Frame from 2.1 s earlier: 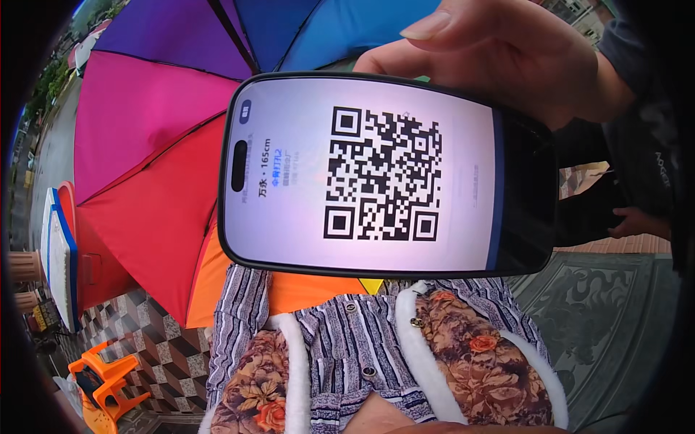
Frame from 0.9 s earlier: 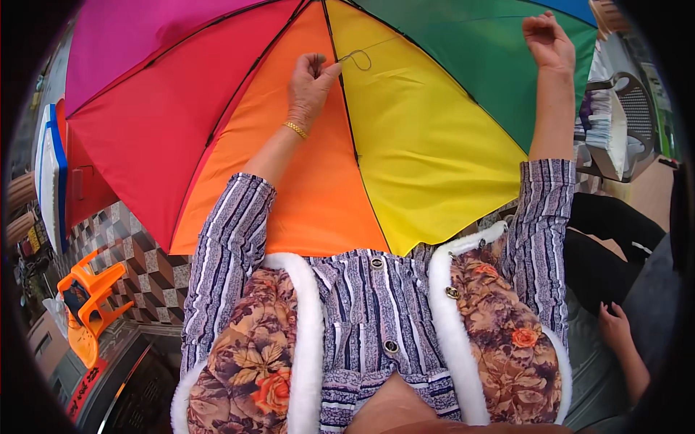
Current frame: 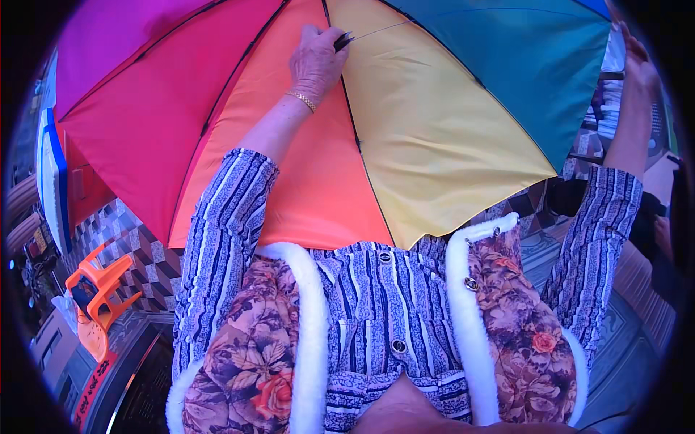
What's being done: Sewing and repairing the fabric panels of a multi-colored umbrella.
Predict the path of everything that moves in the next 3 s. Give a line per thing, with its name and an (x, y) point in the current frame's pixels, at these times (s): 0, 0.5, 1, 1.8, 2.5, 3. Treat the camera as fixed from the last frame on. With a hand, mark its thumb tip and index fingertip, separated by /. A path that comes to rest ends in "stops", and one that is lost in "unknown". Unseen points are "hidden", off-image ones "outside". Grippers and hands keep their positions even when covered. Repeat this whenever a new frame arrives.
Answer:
rainbow umbrella: (320, 76) (334, 68) (332, 80) outside outside (324, 64)
small black thread snips: (342, 42) hidden hidden hidden hidden (342, 66)
sewing needle with dark thread: (427, 27) (360, 65) (362, 72) (360, 73) (538, 70) (601, 40)
left hand: (340, 44)/(338, 33) (374, 24)/(369, 22) (375, 34)/(370, 29) (328, 39)/(326, 44) (323, 70)/(310, 75) (342, 63)/(340, 56)

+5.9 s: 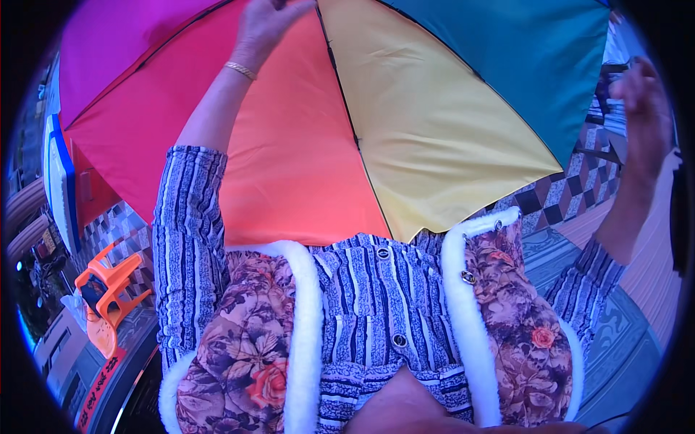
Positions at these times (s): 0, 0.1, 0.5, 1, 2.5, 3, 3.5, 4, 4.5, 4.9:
rainbow umbrella: (320, 76) (320, 76) (317, 95) (280, 107) (280, 87) (279, 89) (281, 91) (286, 86) stops
sewing needle with dark thread: hidden hidden (431, 196) (481, 80) (290, 82) (288, 87) stops
left hand: outside outside outside outside (264, 89)/(267, 91) (262, 86)/(266, 88) stops
right hand: (598, 93)/(589, 65) (554, 130)/(545, 100) (427, 221)/(427, 216) (480, 88)/(481, 85) (294, 86)/(294, 82) (293, 85)/(293, 82) (282, 85)/(288, 82) stops

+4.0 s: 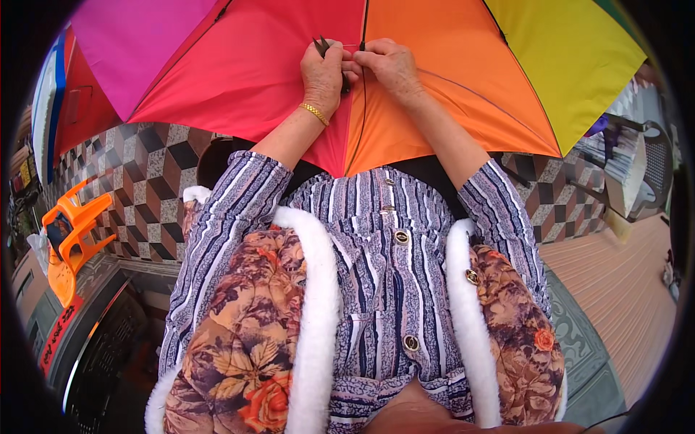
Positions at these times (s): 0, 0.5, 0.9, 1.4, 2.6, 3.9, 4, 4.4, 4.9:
rainbow umbrella: (358, 54) (357, 49) (357, 49) (359, 50) (362, 58) (353, 67) (356, 67) (363, 63) (357, 70)
small black thread snips: (324, 51) (327, 47) (324, 48) (336, 44) (341, 43) (338, 46) (335, 48) (333, 50) (328, 52)
sewing needle with dark thread: (356, 55) (353, 55) (355, 55) (357, 56) (363, 54) (620, 82) (594, 65) (376, 50) (366, 56)
left hand: (339, 44)/(342, 47) (340, 42)/(342, 46) (339, 43)/(341, 47) (350, 42)/(349, 45) (357, 44)/(354, 47) (356, 52)/(350, 56) (358, 52)/(354, 56) (353, 50)/(354, 53) (347, 52)/(348, 54)
right hand: (358, 57)/(364, 54) (356, 54)/(361, 53) (357, 53)/(362, 54) (358, 57)/(365, 56) (366, 57)/(367, 57) (634, 102)/(635, 91) (614, 81)/(611, 68) (386, 51)/(383, 48) (375, 58)/(373, 58)

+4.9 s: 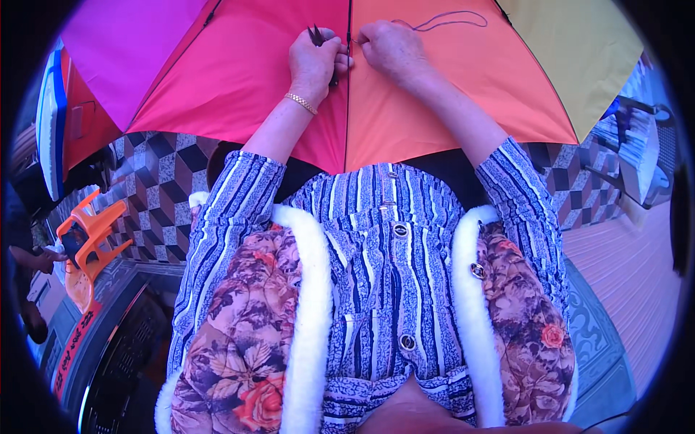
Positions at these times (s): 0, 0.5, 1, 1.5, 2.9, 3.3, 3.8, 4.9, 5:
rainbow umbrella: (350, 54) (349, 62) (352, 64) (351, 64) (358, 63) (348, 47) (345, 34) stops
small black thread snips: (317, 38) (321, 38) (315, 38) (314, 42) (334, 41) (324, 37) (323, 39) (313, 48) (313, 48)
sewing needle with dark thread: (357, 39) (353, 40) (352, 43) (346, 55) (368, 44) (360, 58) (361, 34) (614, 93) (616, 86)
left hand: (337, 37)/(338, 39) (338, 40)/(338, 41) (329, 41)/(331, 42) (327, 44)/(328, 44) (351, 42)/(351, 47) (340, 40)/(340, 43) (340, 40)/(340, 44) (329, 44)/(329, 48) (330, 44)/(329, 48)
right hand: (367, 40)/(366, 41) (363, 45)/(369, 39) (363, 54)/(368, 49) (349, 54)/(354, 57) (375, 39)/(376, 39) (371, 66)/(372, 69) (372, 45)/(374, 45) (633, 83)/(633, 93) (638, 75)/(638, 85)

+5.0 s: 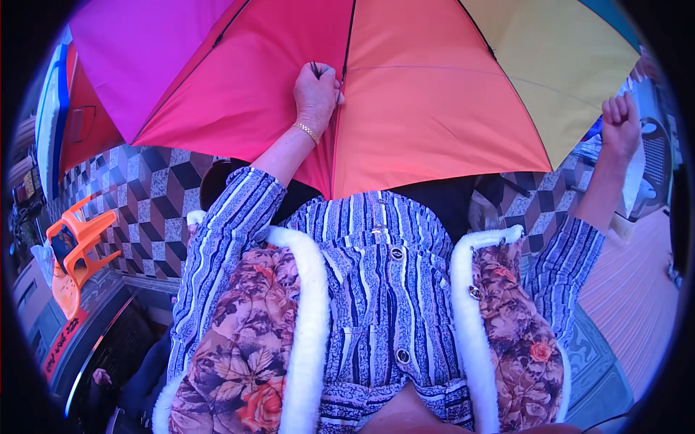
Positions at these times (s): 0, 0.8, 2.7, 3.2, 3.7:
rainbow umbrella: (347, 65) (352, 69) (343, 82) (349, 76) (350, 71)
small black thread snips: (316, 72) (345, 53) (339, 69) (349, 72) (341, 51)
sewing needle with dark thread: (605, 109) (511, 60) hidden hidden hidden
left hand: (333, 69)/(332, 73) (361, 65)/(356, 62) (345, 75)/(340, 59) (341, 78)/(335, 71) (350, 58)/(334, 56)
right hand: (627, 95)/(627, 105) (543, 52)/(533, 43) unknown

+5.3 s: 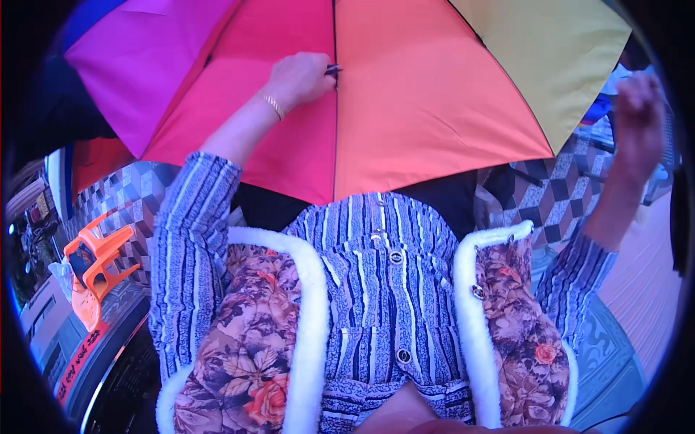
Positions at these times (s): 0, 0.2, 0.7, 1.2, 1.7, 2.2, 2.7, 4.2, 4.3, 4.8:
rainbow umbrella: (339, 71) (339, 27) (345, 0) (361, 51) (364, 55) (373, 61) (374, 72) (375, 73) (375, 69) (377, 68)
small black thread snips: (331, 71) (309, 73) (231, 59) (233, 95) (338, 39) (341, 41) (352, 36) (358, 38) (365, 41) (346, 42)
sewing needle with dark thread: hidden hidden (424, 172) (429, 220) (394, 48) (384, 46) (381, 38) (386, 38) (386, 36) (582, 45)
left hand: (325, 76)/(319, 73) (317, 82)/(308, 72) (230, 60)/(214, 52) (235, 101)/(226, 93) (355, 40)/(356, 43) (361, 41)/(362, 44) (366, 37)/(366, 41) (370, 35)/(372, 42) (374, 38)/(375, 45) (360, 41)/(361, 43)

